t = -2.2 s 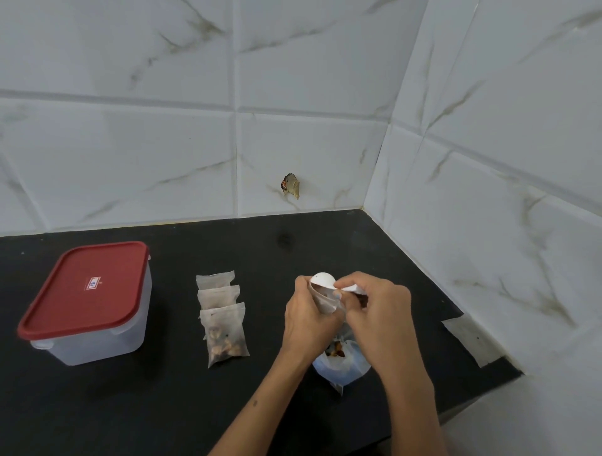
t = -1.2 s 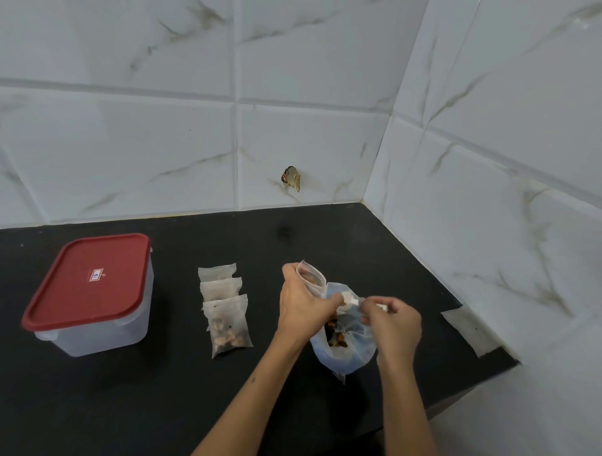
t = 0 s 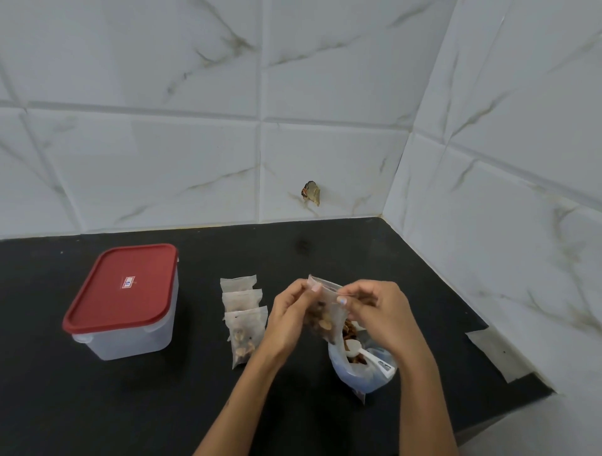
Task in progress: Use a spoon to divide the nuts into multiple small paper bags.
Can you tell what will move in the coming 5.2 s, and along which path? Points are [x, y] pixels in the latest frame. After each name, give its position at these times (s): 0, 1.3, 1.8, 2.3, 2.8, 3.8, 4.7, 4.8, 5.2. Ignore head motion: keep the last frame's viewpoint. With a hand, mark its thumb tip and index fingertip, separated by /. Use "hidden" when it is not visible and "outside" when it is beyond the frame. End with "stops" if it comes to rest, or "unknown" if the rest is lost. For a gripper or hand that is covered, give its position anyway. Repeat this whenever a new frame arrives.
small translucent paper bag: [325, 310] [343, 336] [339, 330] [341, 331] [327, 328] [253, 356] [245, 356] stops
left hand: [317, 286]/[326, 298] [338, 305]/[343, 308] [332, 301]/[336, 307] [338, 308]/[344, 313] [321, 303]/[325, 309] [229, 344]/[231, 335] [316, 293]/[316, 276] [370, 292]/[372, 279] [478, 325]/[476, 332]
right hand: [341, 300]/[333, 297] [338, 307]/[340, 312] [344, 313]/[342, 316] [348, 314]/[348, 314] [351, 319]/[349, 320] [269, 331]/[275, 316] [354, 289]/[359, 277] [410, 295]/[417, 286] [512, 363]/[519, 373]

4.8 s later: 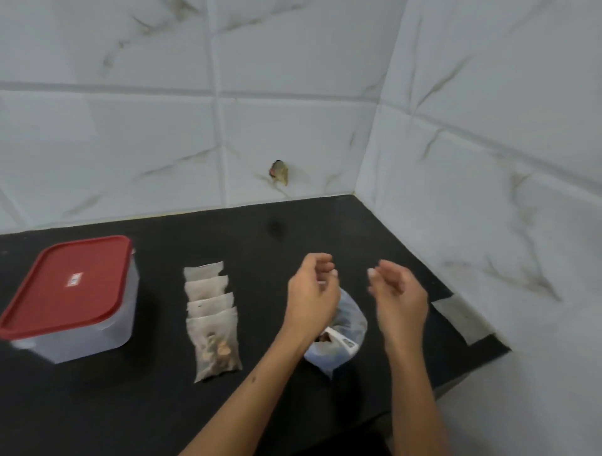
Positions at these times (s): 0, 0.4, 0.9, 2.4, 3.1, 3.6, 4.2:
white plastic spoon: [340, 338] [340, 338] [340, 338] [340, 338] [340, 338] [340, 338] [329, 329]
small translucent paper bag: [463, 319] [470, 314] [461, 309] [267, 302] [267, 295] [274, 298] [284, 301]
left hand: [332, 270]/[333, 257] [441, 294]/[438, 301] [444, 306]/[442, 306] [284, 313]/[265, 281] [287, 298]/[269, 265] [301, 302]/[279, 286] [306, 313]/[288, 299]
right hand: [371, 270]/[378, 261] [472, 327]/[479, 336] [465, 331]/[470, 334] [286, 300]/[268, 300] [263, 294]/[260, 287] [331, 321]/[358, 321] [336, 328]/[354, 328]

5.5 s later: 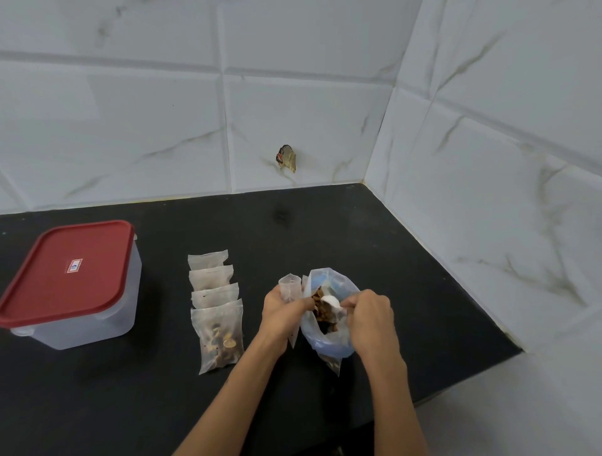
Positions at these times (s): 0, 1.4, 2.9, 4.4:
white plastic spoon: [337, 305] [343, 317] [338, 315] [344, 280]
small translucent paper bag: [292, 294] [295, 302] [297, 303] [324, 282]
blue plastic bag of nuts: [328, 315] [331, 324] [335, 325] [341, 342]
left hand: [312, 307]/[307, 291] [317, 315]/[312, 297] [319, 322]/[317, 300] [348, 283]/[324, 268]
right hand: [346, 307]/[347, 300] [350, 313]/[343, 308] [346, 313]/[338, 311] [347, 290]/[346, 279]

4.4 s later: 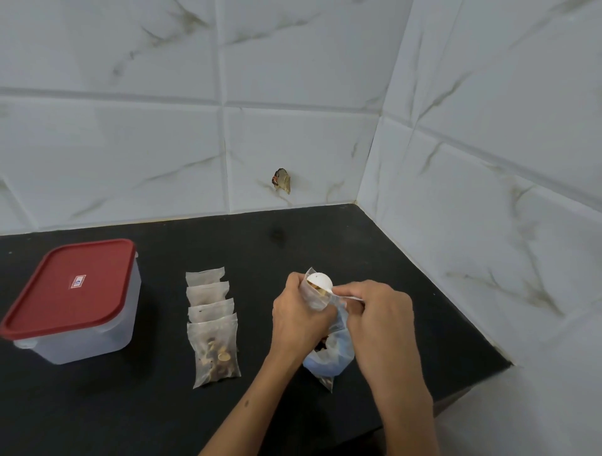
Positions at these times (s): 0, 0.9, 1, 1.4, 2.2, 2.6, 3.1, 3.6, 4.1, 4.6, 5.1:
white plastic spoon: [332, 291] [321, 288] [323, 285] [343, 278] [324, 349] [340, 321] [326, 323] [335, 330] [344, 316] [330, 296] [335, 292]
small translucent paper bag: [314, 294] [308, 291] [308, 292] [302, 292] [285, 326] [284, 326] [282, 325] [289, 323] [293, 312] [312, 298] [312, 297]
blue plastic bag of nuts: [332, 348] [332, 348] [332, 348] [332, 348] [317, 329] [318, 331] [318, 329] [321, 330] [325, 337] stops
left hand: [337, 295]/[314, 281] [332, 294]/[311, 282] [331, 294]/[309, 280] [321, 302]/[303, 285] [307, 342]/[288, 324] [308, 343]/[287, 324] [308, 340]/[292, 322] [314, 341]/[300, 317] [317, 324]/[294, 304] [331, 301]/[309, 288] [337, 300]/[310, 286]
right hand: [334, 301]/[334, 291] [333, 287]/[325, 271] [330, 289]/[323, 276] [354, 288]/[349, 273] [334, 338]/[338, 333] [349, 329]/[344, 314] [337, 317]/[332, 323] [343, 339]/[334, 330] [351, 326]/[344, 316] [339, 300]/[330, 286] [340, 299]/[333, 284]

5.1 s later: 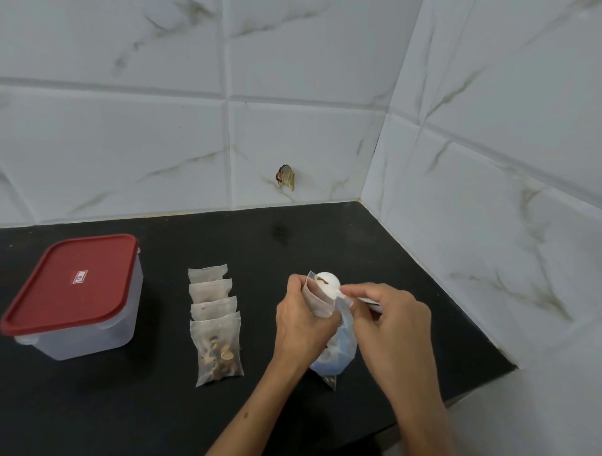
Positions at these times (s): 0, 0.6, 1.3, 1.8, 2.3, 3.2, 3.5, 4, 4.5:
white plastic spoon: [341, 293] [318, 306] [314, 315] [323, 352] [328, 352] [335, 327] [341, 331] [329, 325] [337, 330]
small translucent paper bag: [317, 297] [283, 307] [280, 304] [289, 307] [288, 310] [287, 323] [293, 321] stops
blue plastic bag of nuts: [337, 346] [316, 328] [320, 322] [324, 328] [325, 330] [323, 331] [327, 330] stops
left hand: [343, 301]/[316, 286] [307, 319]/[288, 305] [304, 319]/[301, 292] [310, 327]/[294, 302] [307, 326]/[293, 303] [309, 341]/[297, 321] [316, 344]/[309, 319] [317, 345]/[313, 317] [317, 340]/[312, 313]
right hand: [347, 300]/[340, 285] [324, 312]/[319, 299] [327, 322]/[322, 321] [335, 363]/[346, 347] [347, 351]/[338, 347] [342, 326]/[339, 316] [350, 329]/[348, 335] [338, 323]/[329, 319] [343, 342]/[335, 331]

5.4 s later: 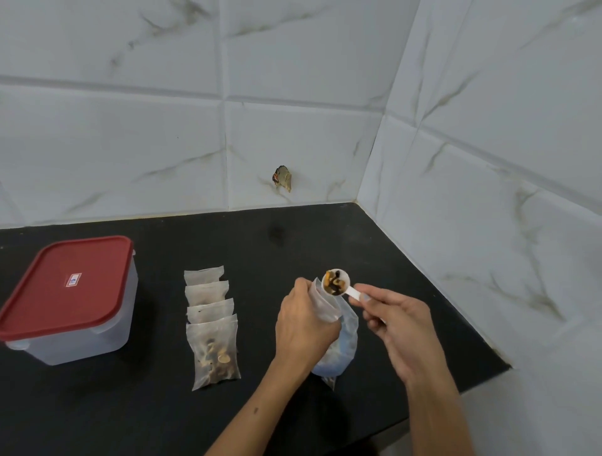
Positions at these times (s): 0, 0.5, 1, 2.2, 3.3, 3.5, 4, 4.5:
white plastic spoon: [351, 291] [339, 286] [333, 289] [346, 288] [333, 332] [333, 332] [333, 332] hidden
small translucent paper bag: [324, 303] [322, 297] [319, 295] [319, 297] [294, 300] [298, 300] [300, 309] [281, 323]
left hand: [337, 304]/[319, 291] [346, 299]/[319, 285] [345, 297]/[316, 287] [335, 307]/[314, 286] [274, 267]/[291, 283] [286, 282]/[295, 285] [291, 285]/[295, 283] [271, 290]/[277, 290]
right hand: [360, 302]/[354, 288] [339, 292]/[340, 289] [349, 297]/[340, 282] [362, 288]/[362, 275] [310, 284]/[306, 287] [314, 278]/[310, 283] [305, 289]/[307, 275] [279, 291]/[276, 293]

